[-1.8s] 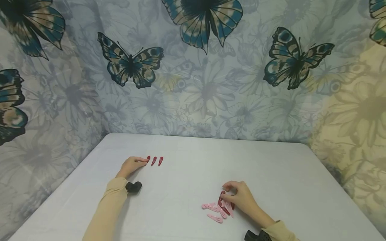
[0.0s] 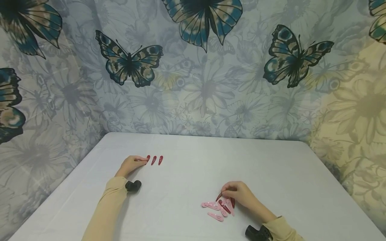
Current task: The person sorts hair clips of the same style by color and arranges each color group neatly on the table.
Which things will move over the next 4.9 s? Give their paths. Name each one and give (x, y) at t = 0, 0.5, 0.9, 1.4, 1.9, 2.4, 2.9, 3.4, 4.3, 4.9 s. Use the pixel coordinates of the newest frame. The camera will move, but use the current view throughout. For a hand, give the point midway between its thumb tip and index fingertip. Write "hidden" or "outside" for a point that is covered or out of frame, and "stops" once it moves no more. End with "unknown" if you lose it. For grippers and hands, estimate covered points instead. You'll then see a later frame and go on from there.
red snap hair clip: (220, 196) (221, 189) (219, 184) (210, 179) (201, 172) (191, 161) (187, 158) (179, 157) (172, 157) (169, 159)
right hand: (227, 193) (225, 184) (224, 180) (215, 177) (205, 171) (195, 160) (191, 158) (183, 156) (176, 157) (172, 158)

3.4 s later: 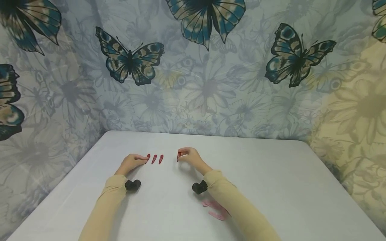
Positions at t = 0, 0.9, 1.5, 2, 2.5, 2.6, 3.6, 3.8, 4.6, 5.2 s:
red snap hair clip: (179, 156) (172, 157) (169, 159) stops
right hand: (183, 156) (177, 156) (173, 158) (172, 158) (173, 158) (173, 158) (173, 157) (174, 156) (183, 143) (195, 158)

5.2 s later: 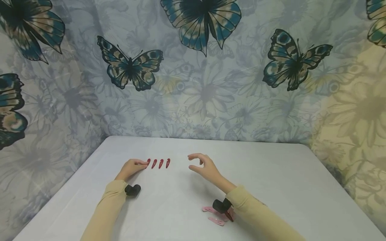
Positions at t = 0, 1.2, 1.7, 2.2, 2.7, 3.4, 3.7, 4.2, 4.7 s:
right hand: (193, 161) (229, 201) (231, 208) (231, 209) (230, 211) stops

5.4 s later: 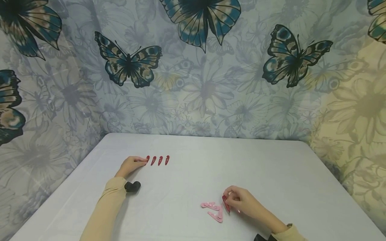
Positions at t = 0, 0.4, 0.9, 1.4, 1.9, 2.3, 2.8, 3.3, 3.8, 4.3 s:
red snap hair clip: (226, 203) (225, 201) (220, 187) (208, 179) (199, 168) (190, 158) (184, 157) (176, 157) stops
right hand: (230, 200) (229, 200) (225, 187) (213, 178) (203, 167) (194, 156) (189, 155) (181, 155) stops

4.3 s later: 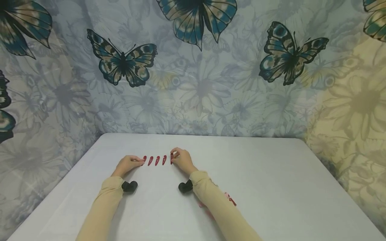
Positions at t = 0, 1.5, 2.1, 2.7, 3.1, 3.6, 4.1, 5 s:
right hand: (176, 157) (175, 156) (183, 159) (187, 157) (197, 160) (213, 170) (227, 181) (231, 196)

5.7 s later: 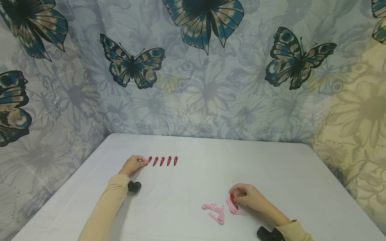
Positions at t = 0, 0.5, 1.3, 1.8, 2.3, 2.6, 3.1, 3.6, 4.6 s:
red snap hair clip: (234, 202) (233, 199) (228, 187) (215, 177) (203, 167) (196, 162) (188, 159) (183, 160) (182, 160)
right hand: (237, 198) (237, 195) (234, 186) (220, 177) (207, 167) (201, 163) (193, 160) (187, 159) (186, 161)

